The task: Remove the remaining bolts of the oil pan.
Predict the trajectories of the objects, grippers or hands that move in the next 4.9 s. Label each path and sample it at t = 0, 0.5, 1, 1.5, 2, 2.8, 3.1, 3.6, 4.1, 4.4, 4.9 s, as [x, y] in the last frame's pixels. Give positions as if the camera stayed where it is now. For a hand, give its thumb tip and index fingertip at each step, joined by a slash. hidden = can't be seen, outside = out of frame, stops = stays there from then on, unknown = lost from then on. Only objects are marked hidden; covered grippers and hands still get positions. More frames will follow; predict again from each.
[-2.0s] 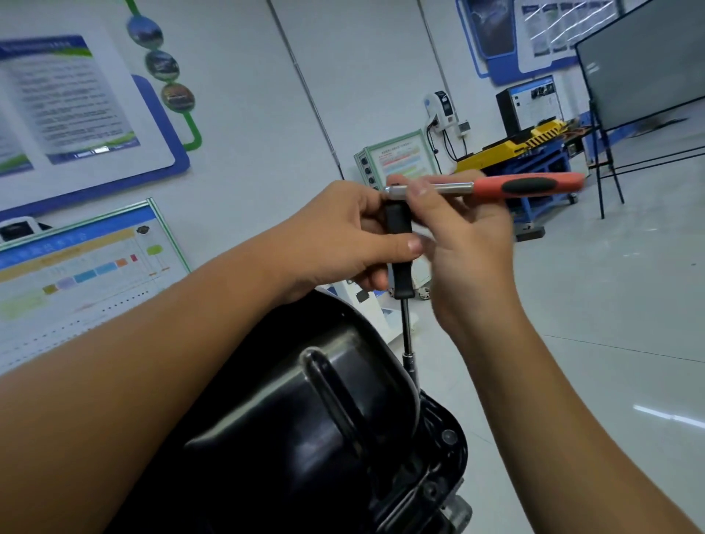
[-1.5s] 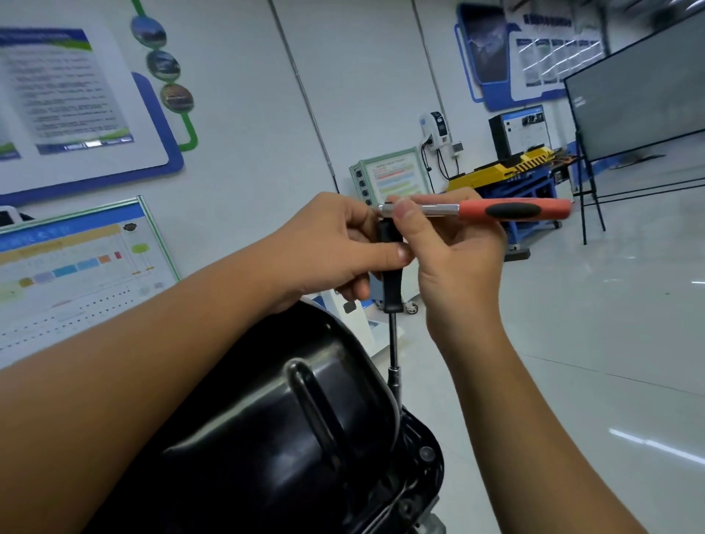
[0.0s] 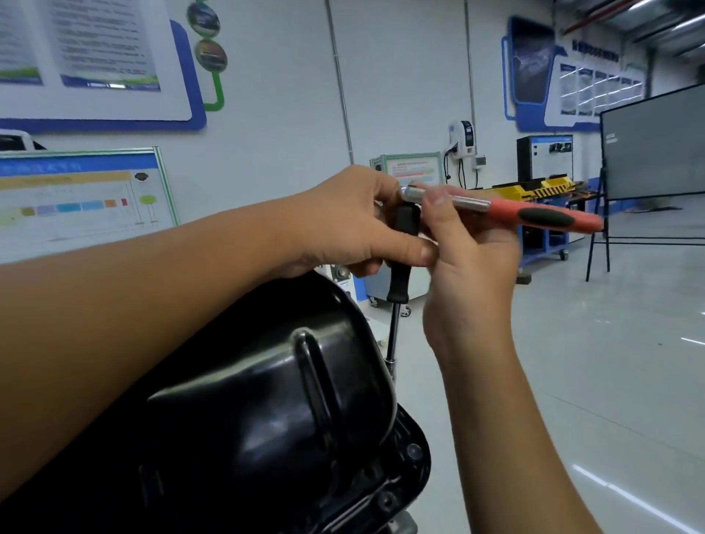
red-handled ratchet wrench with socket extension: [479, 205] [478, 208] [492, 209] [482, 208] [479, 202] [466, 199] [467, 200] [421, 190] [392, 199] [441, 188] [414, 193]
left hand: [426, 261]/[412, 235] [428, 244]/[405, 248] [428, 250]/[427, 248] [428, 249]/[416, 247] [435, 253]/[416, 245] [420, 255]/[415, 240] [419, 247]/[422, 248] [393, 254]/[392, 247] [372, 254]/[380, 251] [395, 245]/[393, 246] [387, 249]/[395, 246]
right hand: [432, 191]/[432, 189] [439, 187]/[458, 189] [448, 189]/[424, 191] [440, 193]/[418, 196] [442, 191]/[452, 184] [419, 191]/[423, 182] [421, 196]/[396, 195] [386, 185]/[400, 195] [363, 188]/[383, 198] [388, 189]/[397, 182] [362, 204]/[370, 186]

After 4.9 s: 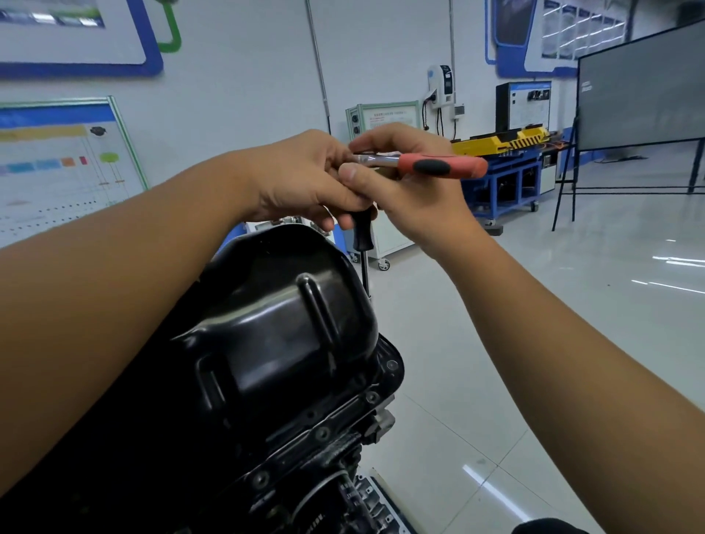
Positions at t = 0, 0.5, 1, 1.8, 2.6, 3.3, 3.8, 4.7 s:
red-handled ratchet wrench with socket extension: [391, 161] [399, 156] [415, 160] [421, 162] [395, 157] [377, 131] [381, 137] [387, 146]
left hand: [369, 209]/[376, 206] [372, 212]/[379, 200] [376, 211]/[380, 200] [384, 217]/[380, 206] [364, 201]/[364, 184] [352, 178]/[344, 162] [351, 181]/[345, 167] [357, 188]/[351, 174]
right hand: [348, 171]/[354, 154] [347, 170]/[354, 155] [353, 162]/[383, 157] [356, 159]/[368, 153] [387, 307]/[376, 300] [369, 334]/[370, 334] [367, 326]/[370, 329] [380, 316]/[375, 321]

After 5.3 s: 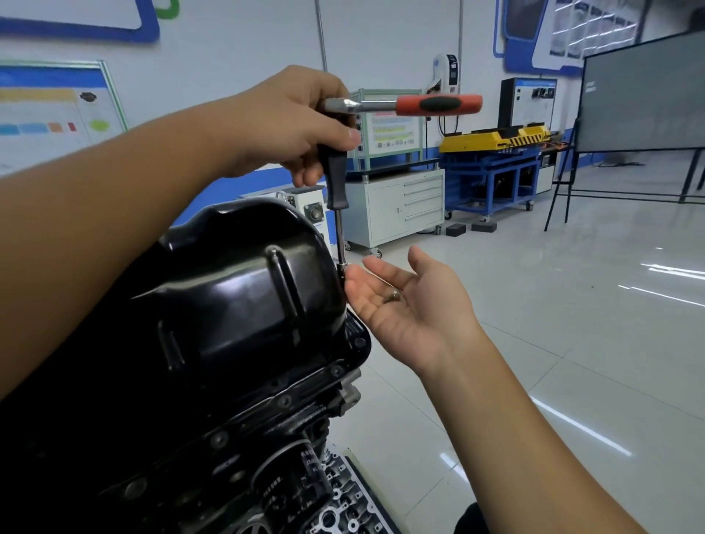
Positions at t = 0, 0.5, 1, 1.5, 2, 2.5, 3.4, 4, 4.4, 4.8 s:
red-handled ratchet wrench with socket extension: [386, 106] [431, 93] outside hidden hidden hidden [436, 59] [386, 138] [396, 171] [379, 157]
small metal oil pan bolt: [393, 296] [424, 260] outside hidden hidden hidden hidden hidden hidden hidden
left hand: [349, 143]/[344, 134] [398, 91]/[387, 102] outside unknown
right hand: [404, 249]/[357, 264] [421, 201]/[375, 210] outside unknown

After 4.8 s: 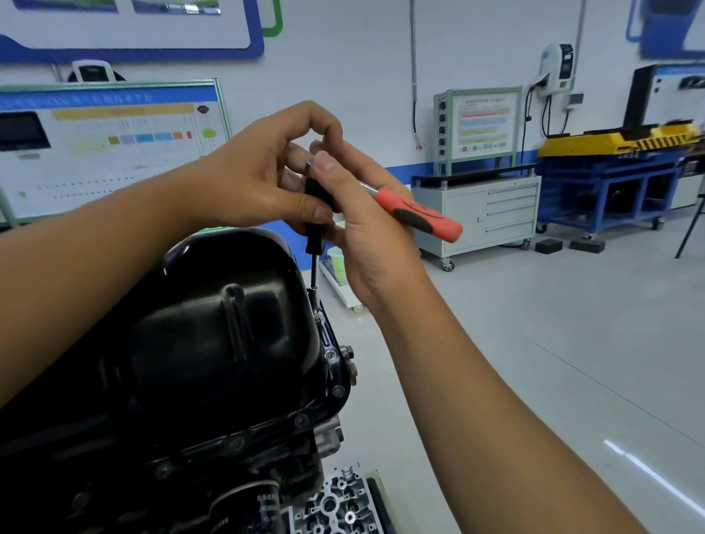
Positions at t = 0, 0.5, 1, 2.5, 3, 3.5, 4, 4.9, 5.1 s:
red-handled ratchet wrench with socket extension: [371, 192] [370, 189] [368, 184] [326, 175] [347, 171] [360, 161] [335, 184] [354, 167] [342, 166]
left hand: [327, 213]/[335, 156] [329, 214]/[341, 155] [322, 215]/[346, 185] [307, 209]/[335, 190] [316, 211]/[328, 202] [318, 222]/[326, 211] [313, 229]/[322, 215] [313, 219]/[329, 200] [312, 218]/[323, 203]
right hand: [317, 166]/[319, 145] [316, 167]/[319, 151] [339, 162]/[325, 164] [292, 156]/[302, 155] [297, 156]/[308, 150] [316, 151]/[314, 160] [290, 174]/[308, 165] [310, 156]/[307, 158] [296, 158]/[302, 160]

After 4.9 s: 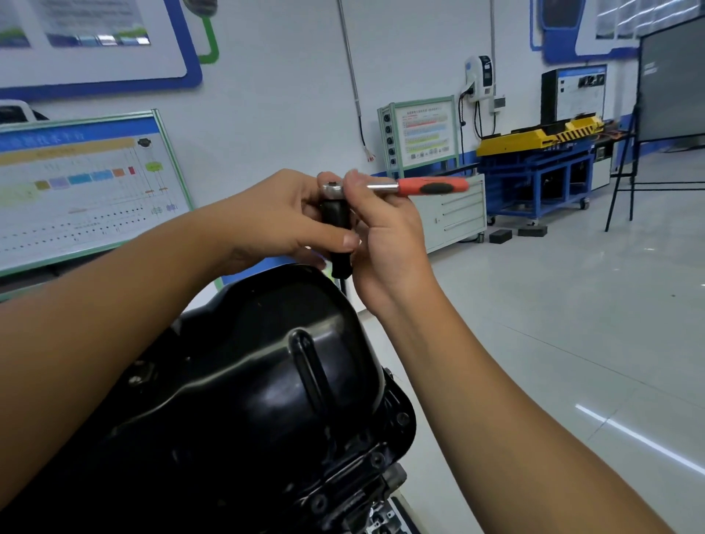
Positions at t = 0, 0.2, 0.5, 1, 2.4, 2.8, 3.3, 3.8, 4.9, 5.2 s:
red-handled ratchet wrench with socket extension: [386, 188] [373, 188] [365, 192] [390, 182] [389, 182] [399, 185] [387, 190] [374, 192] [368, 193] [391, 188]
left hand: [351, 245]/[359, 224] [347, 244]/[353, 227] [341, 236]/[354, 222] [348, 230]/[356, 217] [345, 230]/[350, 224] [350, 234]/[363, 222] [347, 236]/[370, 221] [340, 230]/[352, 225] [343, 232]/[359, 227] [348, 230]/[356, 225]
right hand: [340, 182]/[334, 184] [326, 186]/[330, 187] [322, 189]/[334, 187] [349, 177]/[339, 186] [335, 174]/[337, 182] [348, 171]/[338, 183] [331, 180]/[341, 185] [331, 182]/[343, 186] [329, 182]/[347, 186] [336, 179]/[344, 188]

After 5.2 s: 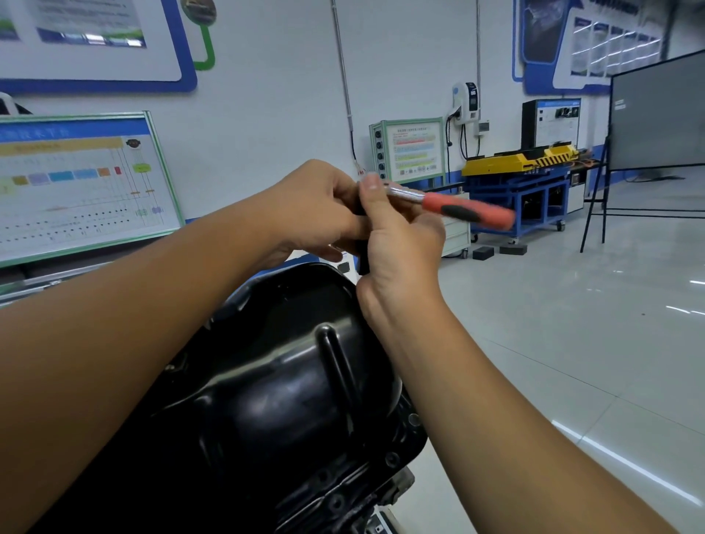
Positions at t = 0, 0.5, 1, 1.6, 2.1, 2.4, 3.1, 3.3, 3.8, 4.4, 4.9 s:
red-handled ratchet wrench with socket extension: [411, 195] [405, 195] [425, 193] [412, 195] [421, 193] [427, 194] [416, 195] [414, 194] [390, 193] [423, 193] [401, 196]
left hand: [367, 233]/[374, 229] [373, 234]/[371, 224] [378, 240]/[389, 225] [378, 230]/[374, 216] [379, 229]/[378, 221] [380, 230]/[385, 220] [375, 233]/[378, 218] [369, 236]/[375, 222] [372, 235]/[375, 223] [379, 233]/[381, 222] [361, 229]/[361, 225]
right hand: [359, 184]/[365, 193] [359, 183]/[361, 193] [381, 179]/[369, 193] [371, 182]/[368, 192] [378, 181]/[365, 191] [382, 179]/[367, 189] [373, 180]/[366, 189] [365, 184]/[367, 187] [358, 183]/[364, 191] [379, 177]/[364, 194] [361, 183]/[366, 193]

